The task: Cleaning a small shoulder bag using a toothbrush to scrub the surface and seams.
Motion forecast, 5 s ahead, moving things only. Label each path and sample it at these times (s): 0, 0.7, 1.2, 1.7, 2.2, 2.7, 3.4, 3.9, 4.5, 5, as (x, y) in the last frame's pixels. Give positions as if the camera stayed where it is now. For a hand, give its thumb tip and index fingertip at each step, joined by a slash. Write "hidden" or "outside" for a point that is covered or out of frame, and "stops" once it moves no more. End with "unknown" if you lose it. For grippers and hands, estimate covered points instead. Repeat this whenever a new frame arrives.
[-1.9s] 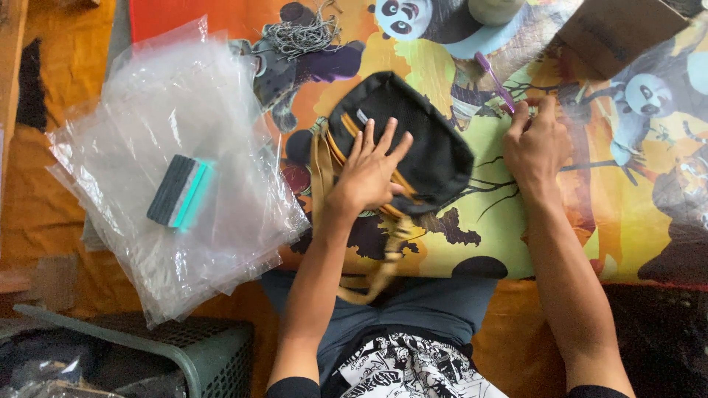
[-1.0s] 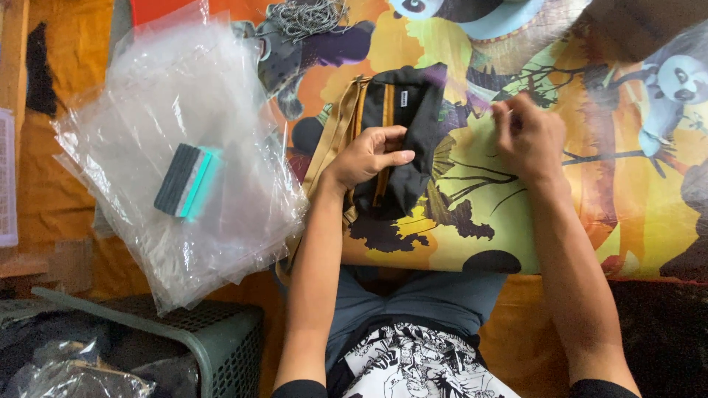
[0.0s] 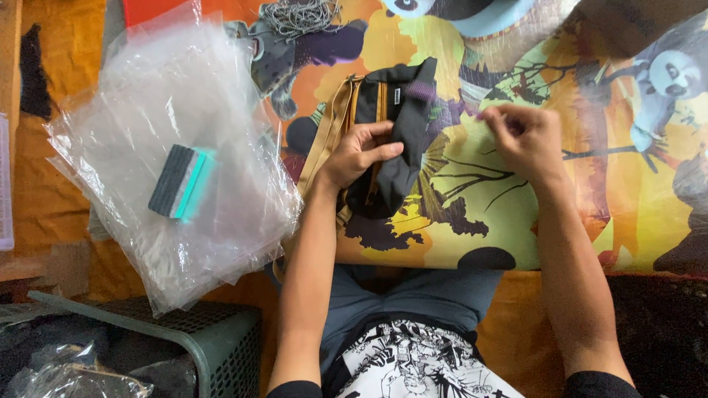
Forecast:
small black shoulder bag with tan strap: (391, 138) (395, 124) (397, 131) (399, 137) (399, 141) (413, 139) (470, 193) (435, 143) (386, 117) (405, 123)
purple toothbrush: (467, 108) (476, 172) (479, 163) (410, 171) (400, 106) (531, 89) (534, 180) stops
left hand: (406, 149)/(411, 139) (408, 123)/(412, 128) (414, 122)/(421, 134) (365, 180)/(342, 158) (370, 186)/(347, 163) (369, 177)/(367, 160) (421, 225)/(421, 239) (360, 140)/(377, 141) (353, 130)/(352, 106) (372, 114)/(370, 122)
right hand: (488, 112)/(484, 124) (497, 171)/(491, 182) (501, 167)/(496, 181) (446, 166)/(450, 162) (423, 99)/(428, 99) (564, 90)/(562, 87) (496, 156)/(525, 102) outside (533, 198)/(537, 175) (443, 222)/(460, 193)

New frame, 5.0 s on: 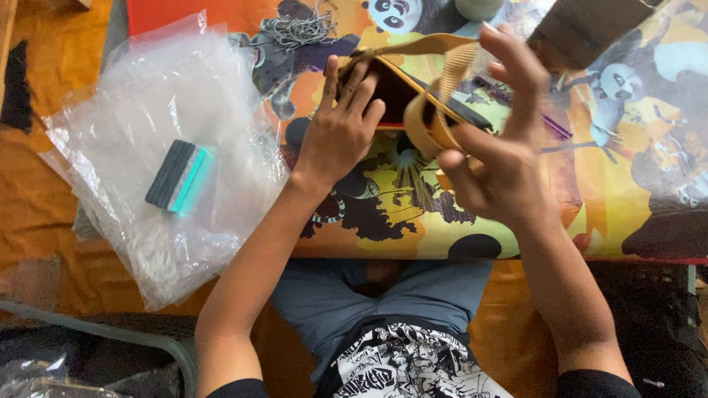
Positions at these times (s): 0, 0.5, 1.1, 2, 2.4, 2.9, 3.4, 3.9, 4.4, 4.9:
small black shoulder bag with tan strap: (407, 99) (401, 93) (419, 86) (432, 87) (433, 89) (427, 99) (415, 100) (421, 100) (420, 100) (429, 87)
left hand: (372, 103)/(371, 111) (373, 101)/(368, 117) (373, 119)/(377, 118) (394, 85)/(409, 73) (375, 115)/(377, 104) (385, 127)/(393, 118) (391, 124)/(387, 104) (396, 130)/(381, 72) (367, 118)/(397, 84) (375, 118)/(388, 77)
right hand: (452, 155)/(460, 150) (403, 117)/(425, 129) (397, 128)/(408, 137) (444, 63)/(456, 64) (445, 153)/(453, 69) (434, 103)/(453, 101) (421, 113)/(422, 75) (446, 120)/(472, 73) (460, 113)/(445, 111) (465, 80)/(477, 66)

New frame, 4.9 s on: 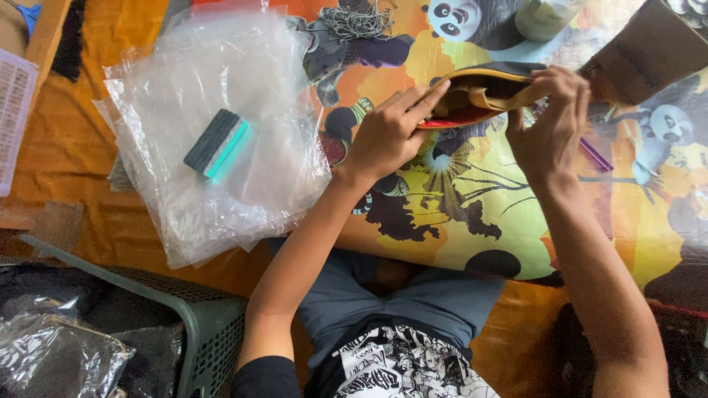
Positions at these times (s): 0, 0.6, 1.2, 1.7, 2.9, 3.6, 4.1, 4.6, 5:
small black shoulder bag with tan strap: (481, 96) (467, 98) (453, 104) (452, 111) (454, 109) (436, 158) (452, 84) (450, 87) (435, 82)
left hand: (420, 119)/(444, 80) (415, 121)/(433, 112) (410, 116)/(405, 102) (423, 131)/(416, 126) (415, 107)/(419, 103) (439, 74)/(435, 78) (485, 99)/(485, 63) (463, 137)/(489, 90) (428, 131)/(442, 86)
right hand: (518, 96)/(535, 83) (492, 128)/(474, 119) (485, 128)/(481, 125) (491, 139)/(484, 127) (496, 145)/(487, 126) (469, 152)/(498, 172) (464, 129)/(467, 140) (495, 120)/(507, 96) (500, 115)/(506, 89)

